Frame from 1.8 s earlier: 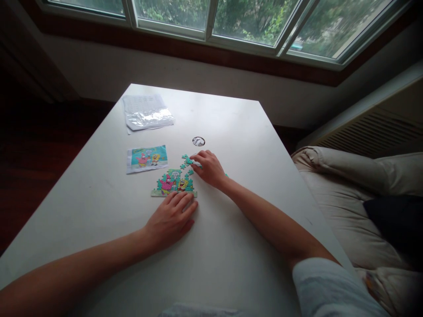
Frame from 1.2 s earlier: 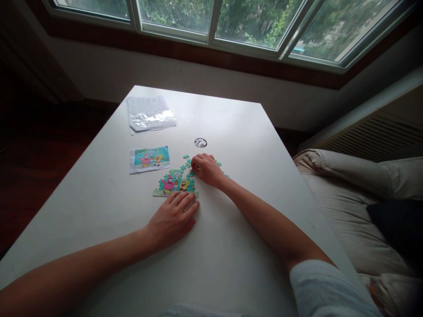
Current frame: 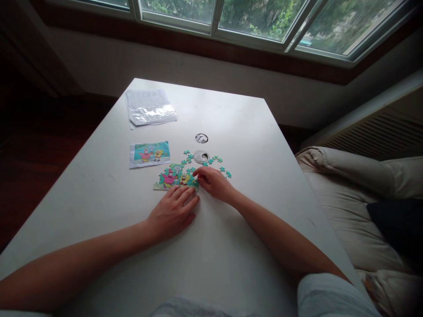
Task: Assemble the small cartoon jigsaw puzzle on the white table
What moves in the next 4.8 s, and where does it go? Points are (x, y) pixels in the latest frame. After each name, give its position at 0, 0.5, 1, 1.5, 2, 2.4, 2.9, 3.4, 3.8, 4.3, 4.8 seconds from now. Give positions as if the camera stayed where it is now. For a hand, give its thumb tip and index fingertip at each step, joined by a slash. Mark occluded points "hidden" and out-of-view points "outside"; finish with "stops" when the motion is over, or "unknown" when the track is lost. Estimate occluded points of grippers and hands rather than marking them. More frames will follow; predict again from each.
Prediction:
partly assembled cartoon jigsaw puzzle: (176, 178) (176, 178) (176, 178) (176, 177) (176, 176) (181, 186) (194, 193) (196, 193) (196, 193) stops
left hand: (192, 212)/(198, 199) (192, 212)/(199, 199) (193, 211)/(198, 199) (191, 205)/(198, 194) (191, 206)/(198, 194) (198, 222)/(205, 208) (204, 240)/(215, 222) (203, 238)/(212, 221) (202, 238)/(208, 213) (201, 235)/(206, 212) (201, 234)/(208, 213)
right hand: (201, 181)/(194, 178) (197, 183)/(196, 179) (195, 179)/(197, 178) (202, 171)/(200, 173) (229, 165)/(226, 164) (226, 163)/(224, 163) (215, 165)/(210, 161) (215, 165)/(212, 162) (219, 162)/(213, 161) (229, 156)/(225, 154) (218, 161)/(215, 159)

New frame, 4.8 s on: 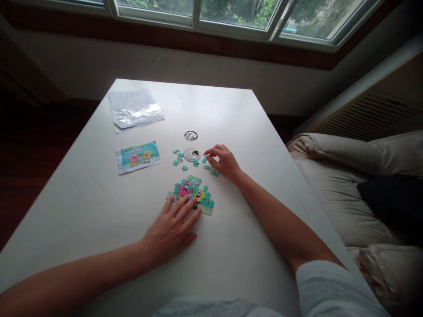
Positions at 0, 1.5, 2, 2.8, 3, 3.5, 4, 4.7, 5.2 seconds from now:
partly assembled cartoon jigsaw puzzle: (192, 194) (207, 203) (207, 204) (199, 187) (195, 182) (189, 180) stops
small turquoise puzzle piece: (206, 155) (190, 182) (189, 188) (181, 181) hidden hidden hidden hidden hidden
left hand: (196, 234)/(202, 212) (194, 226)/(199, 205) (193, 224)/(199, 205) (188, 210)/(192, 193) (185, 208)/(189, 194) (179, 202)/(182, 191) (183, 205)/(188, 191) (181, 205)/(188, 193) (182, 207)/(189, 195)
right hand: (208, 157)/(205, 156) (193, 181)/(192, 182) (191, 185)/(191, 186) (190, 170)/(192, 172) (202, 158)/(203, 161) (205, 155)/(206, 158) (202, 163)/(196, 163) (215, 157)/(212, 158) (202, 167)/(201, 165)

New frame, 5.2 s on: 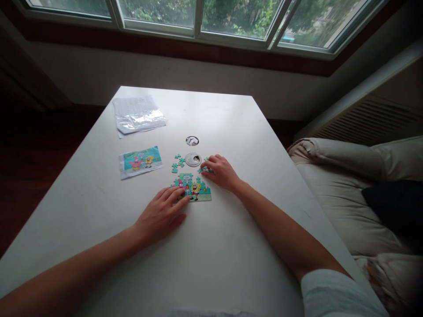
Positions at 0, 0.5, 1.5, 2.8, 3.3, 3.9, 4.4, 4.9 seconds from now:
right hand: (203, 173)/(202, 170) (198, 170)/(195, 169) (179, 171)/(178, 166) (181, 169)/(177, 167) (196, 158)/(190, 158) (179, 169)/(178, 165) stops

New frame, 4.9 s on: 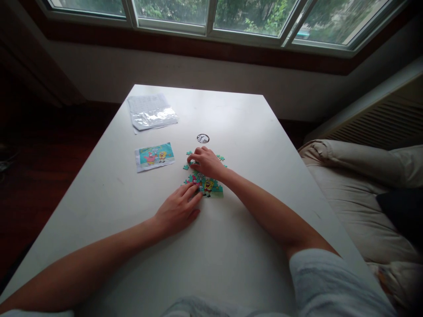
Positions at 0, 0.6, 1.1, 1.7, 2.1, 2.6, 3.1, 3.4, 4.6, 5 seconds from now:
partly assembled cartoon jigsaw puzzle: (202, 184) (202, 184) (202, 184) (203, 184) (203, 184) (203, 184) (203, 184) (202, 186) (193, 192) (193, 192)
small turquoise puzzle piece: (190, 164) (191, 163) (194, 165) (208, 175) (209, 175) (209, 174) (209, 172) (212, 168) stops
right hand: (192, 166)/(189, 163) (193, 166)/(189, 164) (196, 165)/(196, 165) (209, 177)/(210, 178) (209, 177)/(211, 177) (208, 175)/(211, 176) (208, 174)/(210, 173) (214, 170)/(214, 171) (228, 163)/(227, 164) (228, 163)/(227, 164)

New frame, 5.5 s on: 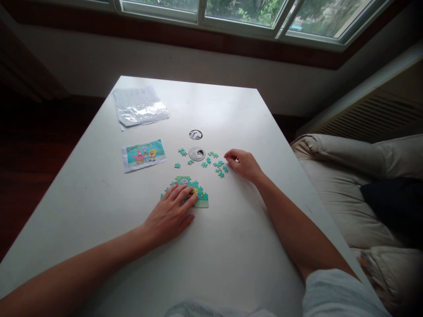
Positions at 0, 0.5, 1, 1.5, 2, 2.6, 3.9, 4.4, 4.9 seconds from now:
bunch of loose turquoise puzzle pieces: (182, 151) (182, 151) (182, 151) (183, 153) (188, 162) stops
left hand: (191, 214)/(198, 197) (192, 213)/(199, 197) (193, 213)/(200, 197) (194, 220)/(203, 204) (194, 220)/(203, 204) (195, 219)/(204, 204) (191, 209)/(197, 195) stops
right hand: (229, 159)/(225, 159) (214, 165)/(212, 152) (209, 167)/(205, 158) (188, 166)/(182, 153) (197, 166)/(190, 157) (209, 163)/(200, 155) (214, 164)/(210, 162) (207, 168)/(204, 167) (206, 168)/(203, 166)

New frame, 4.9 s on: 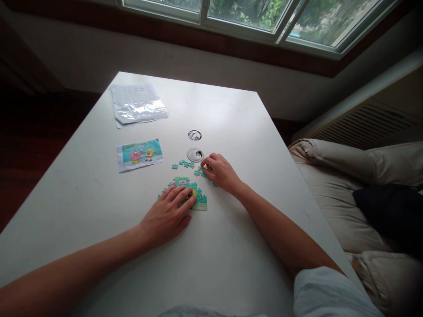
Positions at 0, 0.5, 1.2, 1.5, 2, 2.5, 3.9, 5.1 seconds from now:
partly assembled cartoon jigsaw puzzle: (182, 194) (183, 194) (183, 193) (183, 194) (184, 194) (184, 195) (177, 190) (173, 188)
small turquoise puzzle piece: (202, 167) (203, 169) (196, 171) (193, 179) (192, 179) (191, 180) (188, 182) (185, 180)
left hand: (189, 214)/(198, 199) (189, 214)/(197, 199) (189, 214)/(198, 199) (189, 214)/(198, 199) (189, 214)/(197, 199) (189, 214)/(198, 200) (185, 209)/(191, 196) (183, 206)/(189, 194)
right hand: (205, 170)/(202, 168) (206, 171)/(205, 171) (199, 171)/(199, 170) (195, 178)/(194, 178) (193, 178)/(192, 180) (191, 179)/(192, 180) (211, 172)/(210, 170) (209, 172)/(211, 172)

